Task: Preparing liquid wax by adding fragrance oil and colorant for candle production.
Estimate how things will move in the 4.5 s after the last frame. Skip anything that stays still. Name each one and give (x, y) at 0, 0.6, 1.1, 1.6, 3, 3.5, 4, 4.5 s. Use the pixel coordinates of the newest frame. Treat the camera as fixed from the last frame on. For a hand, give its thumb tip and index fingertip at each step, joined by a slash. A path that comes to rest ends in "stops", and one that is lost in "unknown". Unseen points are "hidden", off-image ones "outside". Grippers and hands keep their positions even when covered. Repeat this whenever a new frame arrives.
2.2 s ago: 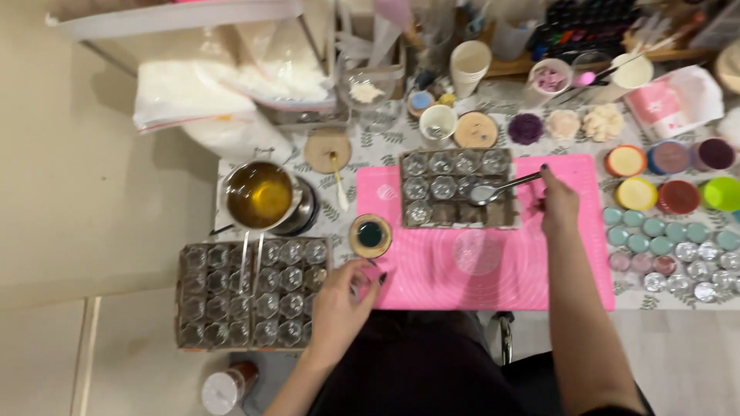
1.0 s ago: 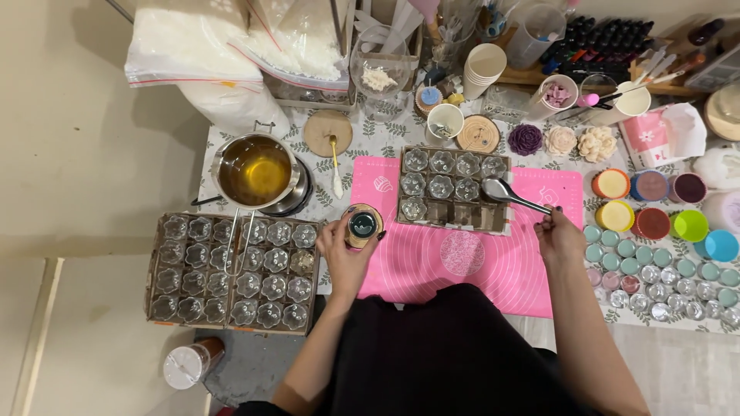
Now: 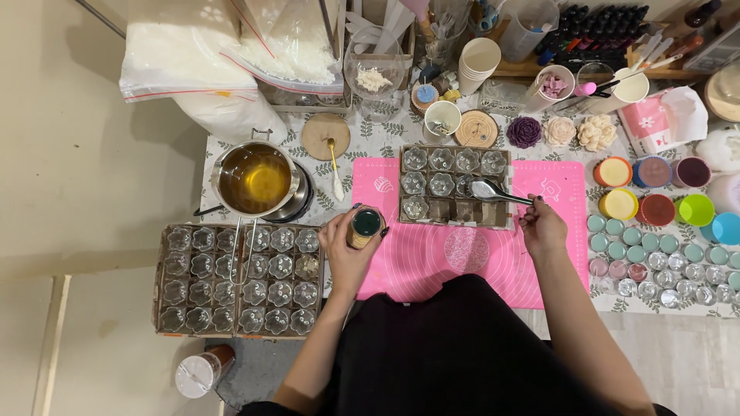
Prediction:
large metal soup spoon: (501, 195) (521, 196) (521, 196) (521, 196) (521, 196) (515, 197) (523, 182) (526, 203)
small metal teaspoon: hidden hidden (452, 131) (453, 127) (527, 213) (535, 257) hidden hidden
small glass of dark green wax: (367, 223) (369, 225) (371, 229) (363, 225) (380, 191) stops
round wood slice coaster: (365, 229) (369, 228) (371, 230) (363, 227) (378, 197) stops
left hand: (378, 239)/(356, 213) (382, 244)/(357, 215) (382, 242)/(356, 216) (376, 240)/(343, 209) (383, 223)/(347, 198) (399, 240)/(391, 225) (400, 224)/(396, 213) (397, 226)/(397, 214)
right hand: (538, 200)/(528, 196) (548, 190)/(559, 193) (448, 138)/(453, 125) (479, 134)/(474, 125) (576, 204)/(564, 203) (540, 213)/(537, 217) (530, 187)/(530, 184) (501, 218)/(501, 217)

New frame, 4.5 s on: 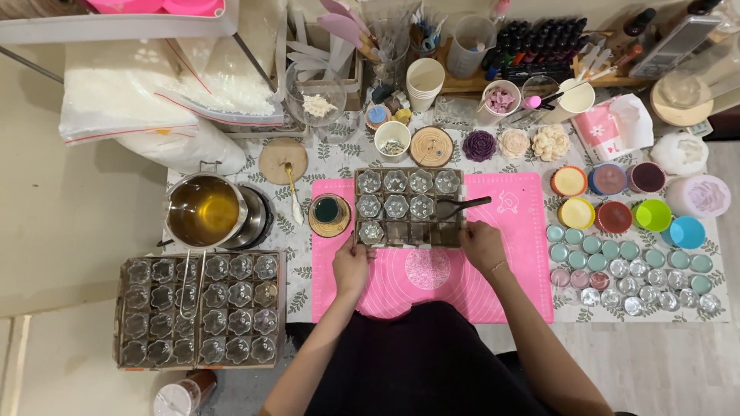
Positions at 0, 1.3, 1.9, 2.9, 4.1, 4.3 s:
small metal teaspoon: hidden (356, 208) (352, 207) (397, 200) (359, 201) (366, 198)
small cardboard tray of glass jars: (409, 207) (413, 226) stops
left hand: (358, 246)/(359, 233) (334, 247)/(305, 225) (339, 253)/(309, 228) (329, 252)/(309, 229) (320, 254)/(304, 234) (318, 253)/(302, 234)
right hand: (462, 230)/(463, 228) (383, 206)/(374, 205) (377, 195)/(371, 197) (425, 194)/(419, 194) (390, 188)/(384, 191) (401, 188)/(394, 190)

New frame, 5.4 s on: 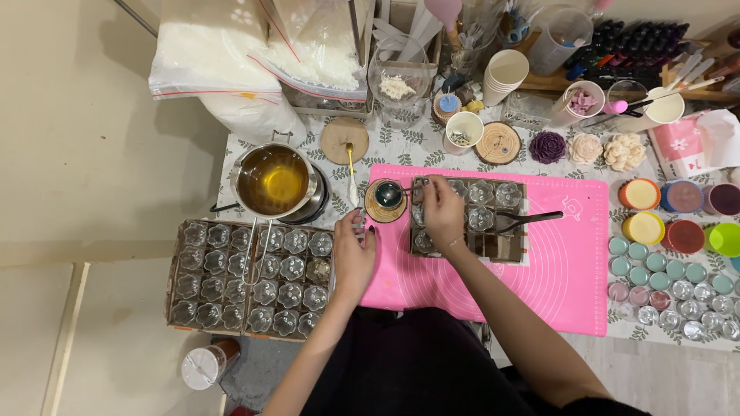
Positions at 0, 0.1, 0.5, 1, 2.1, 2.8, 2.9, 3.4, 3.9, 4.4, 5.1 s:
small metal teaspoon: (405, 191) (404, 191) (409, 192) (453, 195) (407, 195) (444, 195) (447, 193) (401, 191) (415, 190) (448, 193) (404, 191)
right hand: (430, 183)/(424, 182) (424, 182)/(419, 183) (440, 184)/(431, 186) (479, 194)/(471, 193) (436, 184)/(428, 187) (465, 198)/(461, 194) (467, 196)/(461, 191) (416, 180)/(413, 178) (448, 182)/(441, 185) (472, 191)/(466, 190) (417, 182)/(415, 183)

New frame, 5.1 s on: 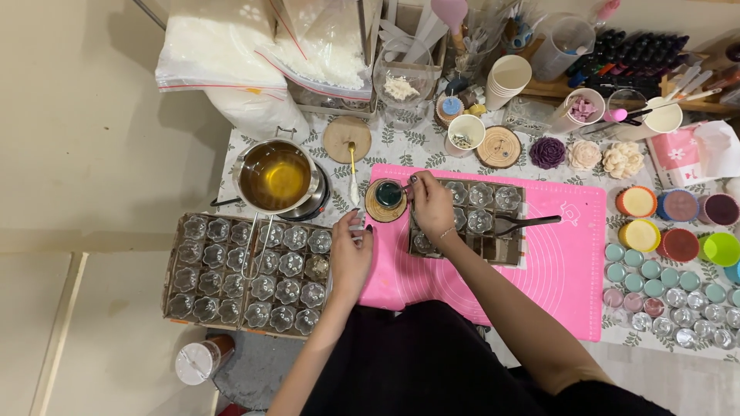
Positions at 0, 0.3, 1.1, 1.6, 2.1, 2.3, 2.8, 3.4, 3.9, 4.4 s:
small metal teaspoon: (402, 188) (405, 190) (439, 189) (399, 192) (404, 192) (407, 191) (443, 189) (397, 187) (403, 190) (445, 190)
right hand: (416, 179)/(413, 180) (432, 178)/(425, 182) (459, 190)/(455, 185) (414, 184)/(411, 180) (432, 179)/(425, 183) (439, 180)/(431, 184) (469, 190)/(462, 188) (412, 179)/(410, 177) (433, 178)/(424, 182) (475, 185)/(468, 188)

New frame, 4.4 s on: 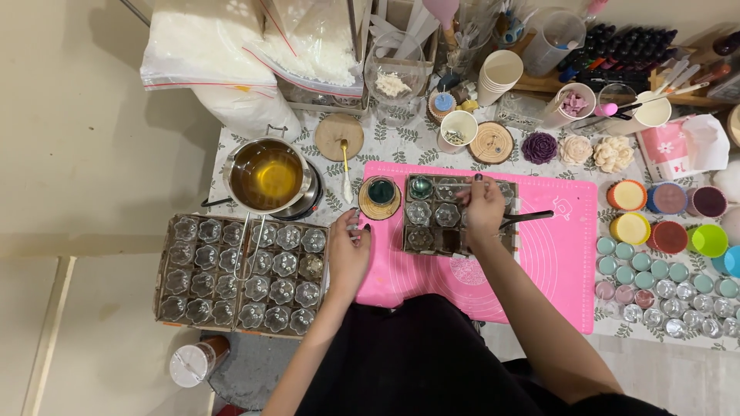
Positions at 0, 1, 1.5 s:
small metal teaspoon: (443, 185) (400, 182) (416, 183)
right hand: (473, 180)/(466, 182) (418, 171)/(412, 174) (452, 177)/(445, 178)

